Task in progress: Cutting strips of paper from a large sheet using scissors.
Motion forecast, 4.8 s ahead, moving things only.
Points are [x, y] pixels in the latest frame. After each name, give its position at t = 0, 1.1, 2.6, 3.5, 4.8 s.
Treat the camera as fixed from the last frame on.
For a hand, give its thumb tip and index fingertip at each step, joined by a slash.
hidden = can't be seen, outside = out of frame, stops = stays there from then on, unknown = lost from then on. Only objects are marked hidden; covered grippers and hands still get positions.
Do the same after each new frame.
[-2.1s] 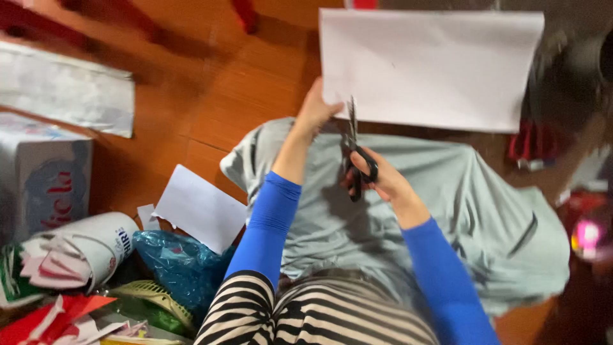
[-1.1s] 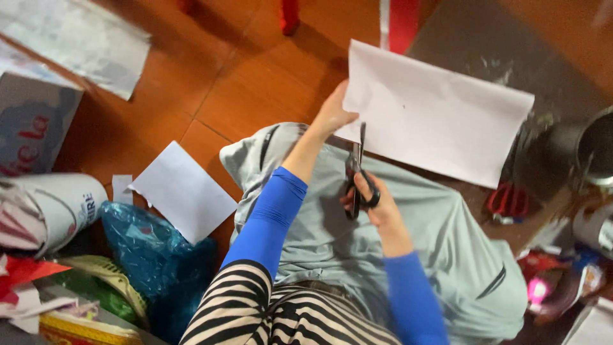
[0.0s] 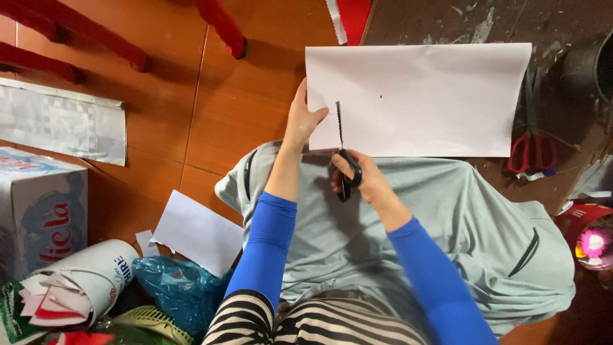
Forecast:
black pinking shears: [343, 156] [341, 103] [400, 159] [396, 158] [400, 145]
large folded white paper sheet: [415, 100] [415, 93] [459, 104] stops
white paper strip: hidden [322, 87] [313, 66] stops
left hand: [327, 110]/[311, 76] [327, 108]/[312, 72] [349, 104]/[351, 81] [381, 79]/[383, 77] [326, 95]/[313, 96]
right hand: [335, 155]/[333, 161] [333, 107]/[333, 111] [390, 157]/[392, 156] [383, 157]/[392, 154] [387, 145]/[393, 143]

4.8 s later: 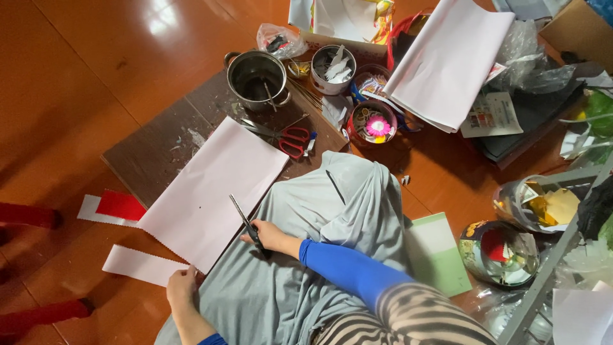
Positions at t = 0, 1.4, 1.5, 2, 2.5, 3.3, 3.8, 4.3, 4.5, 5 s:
left hand: [192, 263]/[190, 272] [186, 257]/[180, 257] [185, 257]/[180, 257] [184, 256]/[178, 256] [195, 253]/[195, 254] [204, 255]/[193, 252] [201, 255]/[190, 254] [201, 253]/[190, 252] [201, 252]/[190, 252] [203, 253]/[189, 247]

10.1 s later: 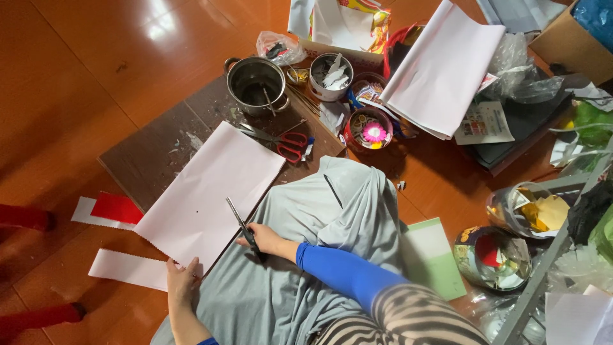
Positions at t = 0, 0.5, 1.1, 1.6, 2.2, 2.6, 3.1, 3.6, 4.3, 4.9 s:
black pinking shears: [246, 230] [245, 229] [247, 228] [247, 227] [249, 227] [248, 229] [247, 228] [247, 227] [248, 226] [244, 268]
right hand: [235, 242]/[243, 235] [236, 240]/[243, 233] [238, 239]/[245, 233] [238, 239]/[245, 234] [239, 239]/[246, 232] [237, 239]/[244, 234] [237, 238]/[244, 232] [237, 238]/[245, 232] [238, 237]/[246, 232] [246, 278]/[239, 266]

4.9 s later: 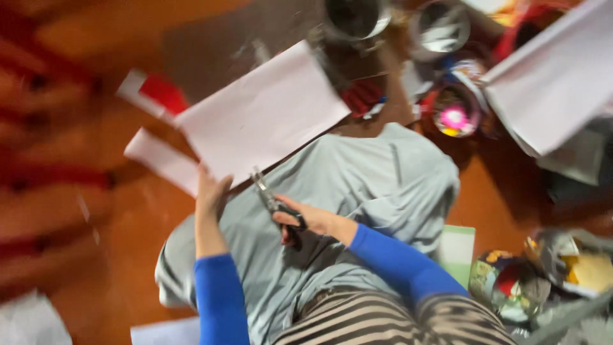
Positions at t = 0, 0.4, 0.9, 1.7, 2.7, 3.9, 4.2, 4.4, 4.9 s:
black pinking shears: [274, 206] [265, 217] [257, 209] [247, 205] [236, 196] [213, 172] [207, 159] [207, 160] [271, 176]
large folded white paper sheet: [262, 115] [260, 128] [256, 125] [255, 130] [254, 141] [249, 138] [249, 135] [253, 138] [253, 138]
white paper strip: hidden hidden hidden hidden hidden [193, 171] [192, 169] [193, 168] [168, 178]
left hand: [231, 179]/[214, 157] [231, 188]/[209, 168] [228, 185]/[205, 167] [227, 184]/[200, 167] [223, 187]/[198, 171] [215, 188]/[194, 169] [215, 187]/[193, 169] [214, 189]/[193, 169] [193, 190]/[158, 195]
right hand: [275, 217]/[269, 201] [265, 221]/[263, 205] [253, 213]/[254, 199] [243, 211]/[248, 194] [228, 199]/[230, 185] [205, 184]/[208, 160] [202, 171]/[205, 153] [199, 173]/[199, 149] [267, 187]/[265, 165]

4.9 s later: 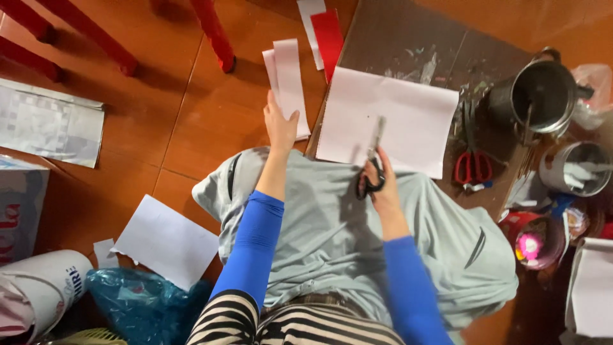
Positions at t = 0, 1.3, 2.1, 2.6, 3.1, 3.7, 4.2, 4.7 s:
black pinking shears: [373, 160] [379, 188] [347, 198] [348, 182] [346, 177] [347, 163] [349, 149] [350, 138]
large folded white paper sheet: [386, 123] [401, 126] [400, 119] [402, 121] [400, 124] [397, 124] stops
left hand: [297, 112]/[269, 91] [341, 147]/[336, 140] [340, 149]/[334, 119] [339, 150]/[332, 121] [338, 149]/[329, 118] [337, 151]/[332, 117] stops
right hand: [364, 166]/[374, 147] [374, 186]/[388, 176] [349, 203]/[347, 186] [344, 186]/[346, 170] [344, 177]/[345, 167] [343, 165]/[346, 152] [339, 151]/[345, 135] [340, 138]/[349, 122]

